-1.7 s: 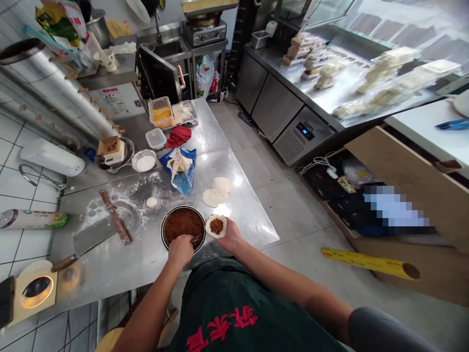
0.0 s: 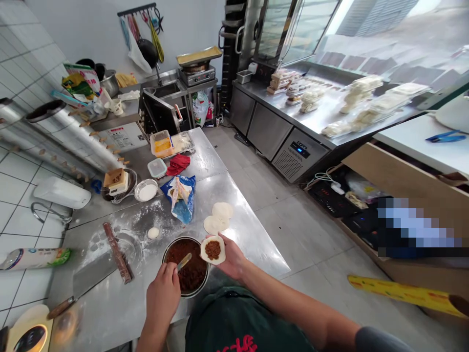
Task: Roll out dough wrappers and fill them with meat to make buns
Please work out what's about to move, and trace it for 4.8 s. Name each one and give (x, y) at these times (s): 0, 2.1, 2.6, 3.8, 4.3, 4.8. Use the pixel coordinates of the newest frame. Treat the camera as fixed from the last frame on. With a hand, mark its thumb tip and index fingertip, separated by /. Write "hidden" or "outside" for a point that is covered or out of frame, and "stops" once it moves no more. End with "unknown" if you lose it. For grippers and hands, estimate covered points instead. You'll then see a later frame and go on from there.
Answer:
metal filling spatula: (183, 262) (181, 279) (181, 279) (181, 279) (181, 279) hidden
meat-filled dough wrapper (bun): (213, 250) (233, 232) (229, 233) (235, 231) (226, 225) (231, 244)
pale yellow cheese piece: hidden hidden hidden hidden (210, 217) (228, 243)
left hand: (175, 272)/(179, 268) (185, 202)/(185, 200) (181, 204)/(182, 202) (186, 205)/(188, 202) (209, 215)/(207, 209) (223, 242)/(228, 235)
right hand: (216, 234)/(208, 237) (236, 224)/(229, 222) (233, 225)/(225, 223) (238, 223)/(231, 223) (230, 213)/(222, 215) (230, 230)/(224, 230)

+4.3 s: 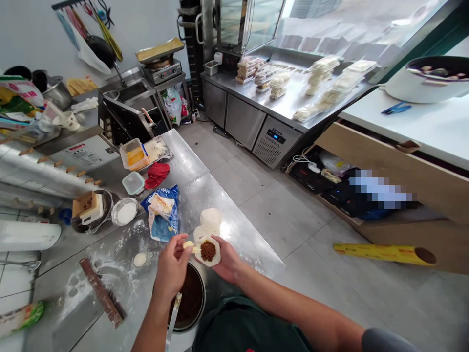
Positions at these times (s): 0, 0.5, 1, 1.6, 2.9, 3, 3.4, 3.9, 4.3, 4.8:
meat-filled dough wrapper (bun): (208, 251) (212, 289) (216, 341) outside outside outside (212, 341) (216, 346) stops
pale yellow cheese piece: (189, 245) (209, 287) (216, 339) outside (211, 344) (210, 343) (209, 337) (213, 348) (213, 346) (214, 342)
left hand: (187, 245)/(186, 236) (202, 288)/(209, 275) (199, 324)/(201, 320) (198, 339)/(200, 329) (203, 344)/(210, 333) (204, 344)/(210, 336) (197, 336)/(204, 319) (203, 340)/(211, 325) (208, 340)/(217, 324) (206, 336)/(212, 323)
right hand: (211, 235)/(203, 239) (208, 271)/(203, 270) (213, 342)/(204, 325) outside/(203, 337) outside/(203, 347) outside/(204, 345) (207, 349)/(200, 319) (203, 344)/(202, 327) (206, 340)/(207, 332) outside/(204, 327)

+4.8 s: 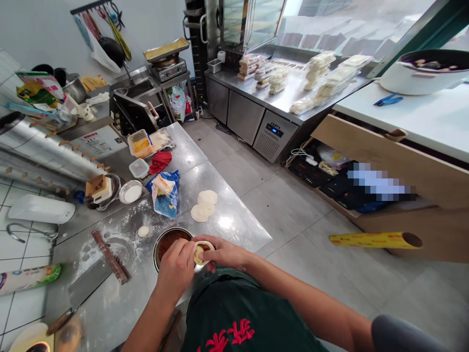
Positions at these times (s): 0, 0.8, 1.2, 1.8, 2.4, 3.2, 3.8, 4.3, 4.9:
left hand: (194, 250)/(199, 244) (196, 250)/(204, 240) (195, 247)/(201, 242) (198, 248)/(205, 240) (199, 247)/(205, 237) (200, 248)/(208, 238) (197, 249)/(204, 241) (195, 251)/(202, 242) (193, 255)/(202, 247)
right hand: (198, 257)/(193, 247) (200, 255)/(199, 252) (199, 253)/(195, 247) (200, 248)/(198, 246) (199, 244)/(195, 243) (201, 225)/(198, 244) (200, 227)/(197, 246) stops

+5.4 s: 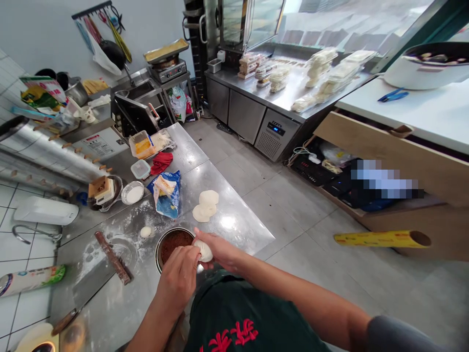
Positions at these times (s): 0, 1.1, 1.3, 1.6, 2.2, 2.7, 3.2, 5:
meat-filled dough wrapper (bun): (203, 251) (157, 257) (134, 257) (124, 244) (135, 239) stops
left hand: (194, 258)/(202, 252) (173, 270)/(163, 250) (141, 253)/(136, 245) (130, 241)/(128, 241) (140, 241)/(136, 240) (130, 235)/(131, 240) (133, 229)/(131, 235) (127, 238)/(132, 241)
right hand: (197, 228)/(195, 251) (163, 238)/(158, 256) (166, 236)/(166, 239) (205, 218)/(213, 213) (205, 215)/(214, 206) stops

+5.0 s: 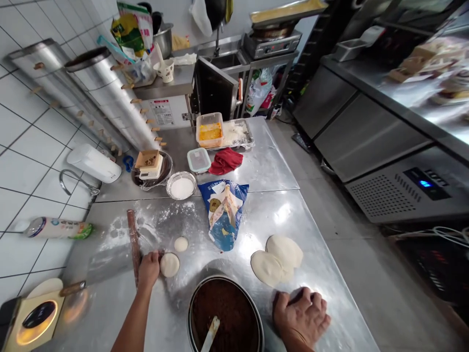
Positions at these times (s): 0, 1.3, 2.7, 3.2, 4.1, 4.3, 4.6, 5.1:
meat-filled dough wrapper (bun): (169, 264) (154, 251) (154, 251) (154, 251) (154, 251) (154, 251) (155, 253) (161, 247)
small round dough bun: (180, 244) (187, 248) (193, 250) (189, 247) (185, 243) (167, 228) (163, 226) (163, 226)
left hand: (158, 250)/(161, 255) (185, 231)/(184, 233) (195, 228)/(190, 230) (181, 226)/(180, 229) (185, 243)/(183, 239) (160, 231)/(158, 227) (157, 252)/(153, 248) (166, 236)/(164, 238)

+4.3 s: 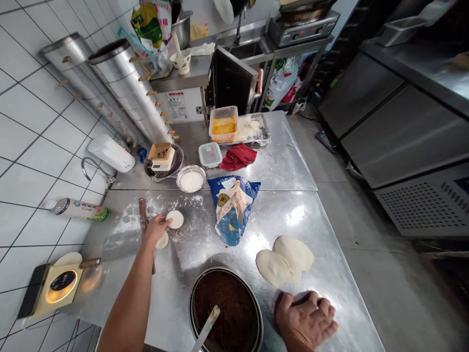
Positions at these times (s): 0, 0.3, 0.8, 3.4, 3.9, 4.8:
metal filling spatula: (206, 330) (206, 330) (206, 330) (206, 330) (212, 329) outside
meat-filled dough wrapper (bun): (161, 240) (163, 241) (168, 235) (152, 229) stops
left hand: (168, 220)/(167, 216) (164, 240)/(161, 236) (174, 225)/(172, 227) (175, 233)/(173, 227) outside/(216, 343) outside
right hand: (290, 294)/(312, 289) (291, 294)/(313, 290) (290, 294)/(313, 289) (301, 305)/(325, 302) (325, 335)/(322, 313) unknown

